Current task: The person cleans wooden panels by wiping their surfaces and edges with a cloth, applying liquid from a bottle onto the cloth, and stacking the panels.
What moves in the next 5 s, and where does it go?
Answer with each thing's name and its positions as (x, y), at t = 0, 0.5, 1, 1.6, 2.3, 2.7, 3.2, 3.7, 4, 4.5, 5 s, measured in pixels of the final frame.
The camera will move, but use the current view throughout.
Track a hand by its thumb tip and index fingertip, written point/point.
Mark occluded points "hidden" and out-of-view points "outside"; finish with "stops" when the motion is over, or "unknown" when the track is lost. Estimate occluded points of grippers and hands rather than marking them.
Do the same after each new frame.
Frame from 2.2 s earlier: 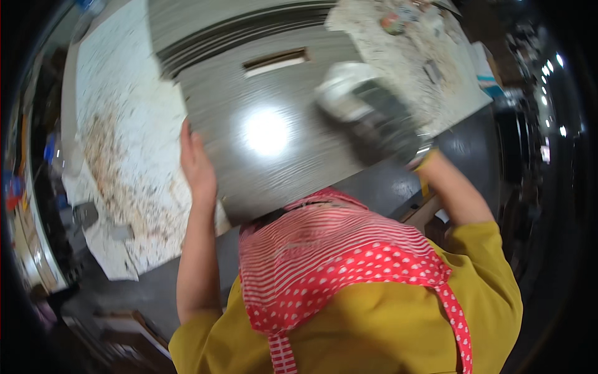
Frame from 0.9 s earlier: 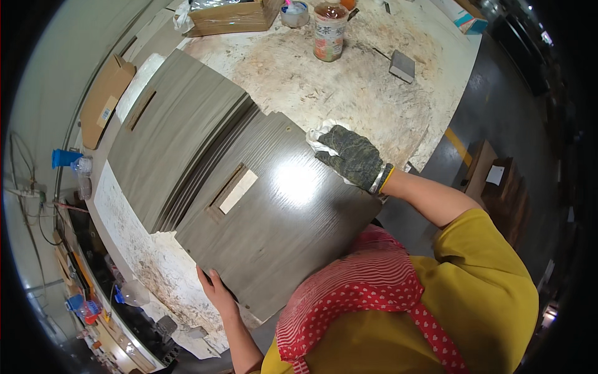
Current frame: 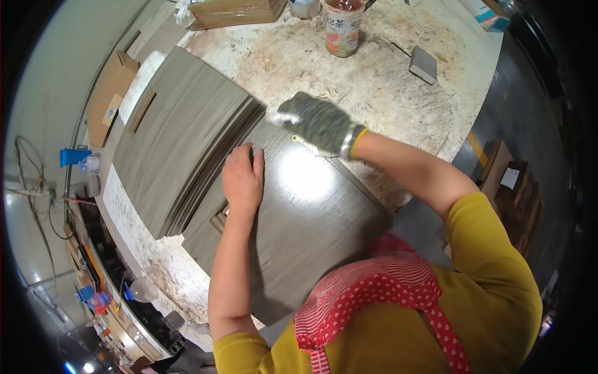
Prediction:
white wiping cloth: (285, 120) (280, 116) (294, 106) (320, 120) (322, 119) (321, 118) (318, 119) (321, 117) stops
left hand: (261, 152)/(251, 146) (261, 153)/(252, 148) (262, 148)/(253, 143) (280, 125)/(277, 125) (276, 125)/(275, 125) (276, 124)/(276, 124) stops
right hand: (289, 118)/(278, 108) (288, 119)/(279, 110) (290, 103)/(278, 94) (313, 152)/(315, 126) stops

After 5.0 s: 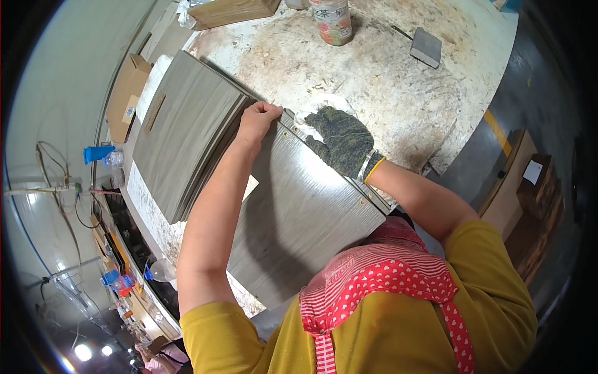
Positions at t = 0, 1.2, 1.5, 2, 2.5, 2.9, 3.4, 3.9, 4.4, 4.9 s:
white wiping cloth: (318, 107) (280, 116) (276, 104) (361, 122) (385, 133) (391, 179) (408, 197) (342, 79) (277, 85) (289, 91)
left hand: (279, 113)/(278, 113) (252, 146)/(251, 147) (254, 145)/(253, 147) (259, 139)/(255, 139) (224, 179)/(230, 173) (211, 273)/(211, 259) (237, 265)/(239, 249) (151, 231)/(156, 216) (160, 194)/(172, 187) (180, 203)/(174, 200)
right hand: (312, 140)/(309, 118) (285, 128)/(287, 114) (279, 110)/(272, 100) (351, 105)/(351, 92) (381, 113)/(381, 106) (390, 177)/(375, 163) (399, 185)/(398, 163) (333, 58)/(319, 46) (248, 76)/(257, 69) (260, 75)/(269, 70)

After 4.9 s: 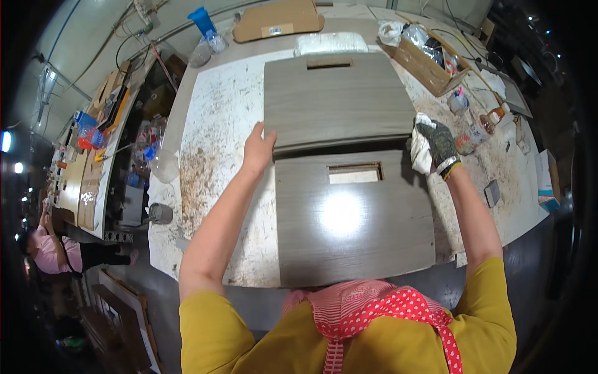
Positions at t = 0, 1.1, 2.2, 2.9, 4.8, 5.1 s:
white wiping cloth: (420, 147) (364, 242) (454, 200) (442, 210) (322, 202) (362, 152)
grey wooden panel with handle slot: (336, 101) (344, 229) (355, 225) (360, 228) (350, 221) (338, 219)
left hand: (273, 131)/(261, 123) (288, 281)/(290, 262) (280, 289)/(275, 275) (292, 278)/(286, 250) (281, 194)/(272, 178) (278, 194)/(273, 178)
right hand: (420, 123)/(419, 124) (374, 268)/(367, 243) (453, 189)/(453, 183) (437, 192)/(432, 183) (327, 224)/(318, 213) (363, 163)/(352, 154)

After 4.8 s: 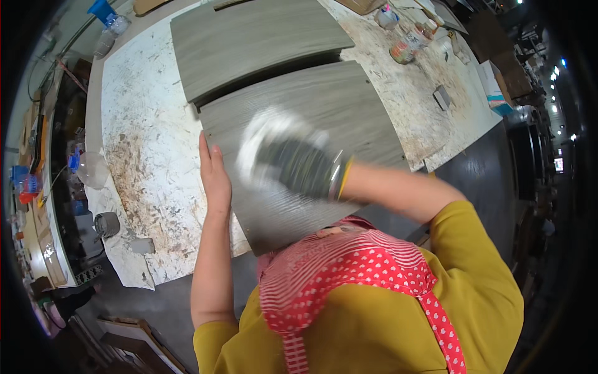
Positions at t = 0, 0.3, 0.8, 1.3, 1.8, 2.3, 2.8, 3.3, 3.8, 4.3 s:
white wiping cloth: (266, 138) (297, 72) (368, 72) (235, 146) (247, 220) (418, 133) (411, 165) (410, 168) (453, 130) (432, 178)
grey wooden panel with handle slot: (304, 150) (291, 152) (299, 153) (309, 145) (302, 144) (298, 146) (315, 141) (301, 138) (347, 134) (309, 146)
left hand: (218, 144)/(203, 132) (215, 145)/(204, 131) (211, 154)/(201, 140) (213, 145)/(206, 131) (208, 146)/(200, 134) (207, 146)/(197, 135) (315, 228)/(311, 217) (316, 220)/(321, 203) (360, 205)/(382, 175) (326, 233)/(335, 218)
right hand: (279, 161)/(266, 153) (300, 83)/(285, 77) (367, 81)/(361, 65) (253, 178)/(239, 168) (269, 238)/(264, 233) (417, 145)/(415, 129) (415, 153)/(415, 143) (408, 155)/(402, 143) (470, 114)/(470, 94) (426, 165)/(422, 139)

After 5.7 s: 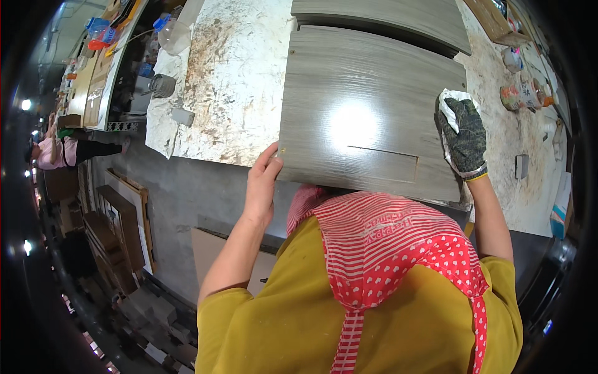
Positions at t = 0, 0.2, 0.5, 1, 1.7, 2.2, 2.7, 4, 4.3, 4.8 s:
white wiping cloth: (449, 110) (449, 111) (448, 110) (448, 110) (448, 108) (449, 108) (449, 107) (450, 106) (376, 115) (266, 129)
left hand: (281, 159)/(281, 144) (281, 152)/(282, 140) (279, 149)/(280, 144) (281, 125)/(280, 127) (272, 165)/(271, 161) (276, 163)/(275, 163) (274, 150)/(273, 157) (272, 157)/(272, 158) (387, 177)/(391, 150) (403, 184)/(411, 149)
right hand: (445, 120)/(445, 100) (445, 120)/(445, 100) (449, 122)/(445, 100) (446, 119)/(445, 100) (444, 115)/(444, 96) (445, 113)/(444, 95) (444, 113)/(444, 94) (446, 110)/(446, 92) (389, 126)/(367, 101) (263, 143)/(248, 138)

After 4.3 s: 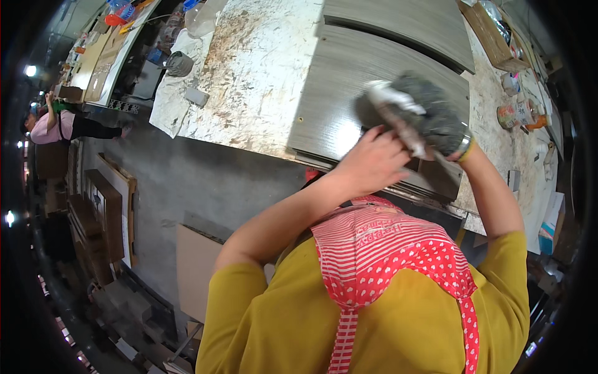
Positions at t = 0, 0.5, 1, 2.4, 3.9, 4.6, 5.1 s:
white wiping cloth: (397, 112) (290, 114) (361, 74) (356, 73) (443, 220) (487, 242) (528, 209)
grey wooden panel with handle slot: (381, 101) (381, 101) (381, 101) (377, 103) (418, 123) (447, 126) (456, 84)
left hand: (399, 173)/(404, 149) (411, 183)/(421, 151) (309, 152)/(310, 141) (296, 143)/(299, 133) (305, 143)/(305, 117) (278, 86)/(277, 59) (340, 17)/(334, 1)
right hand: (407, 125)/(392, 98) (284, 127)/(269, 120) (355, 65)/(345, 50) (353, 68)/(348, 56) (449, 210)/(453, 193) (496, 221)/(504, 202) (540, 192)/(545, 173)

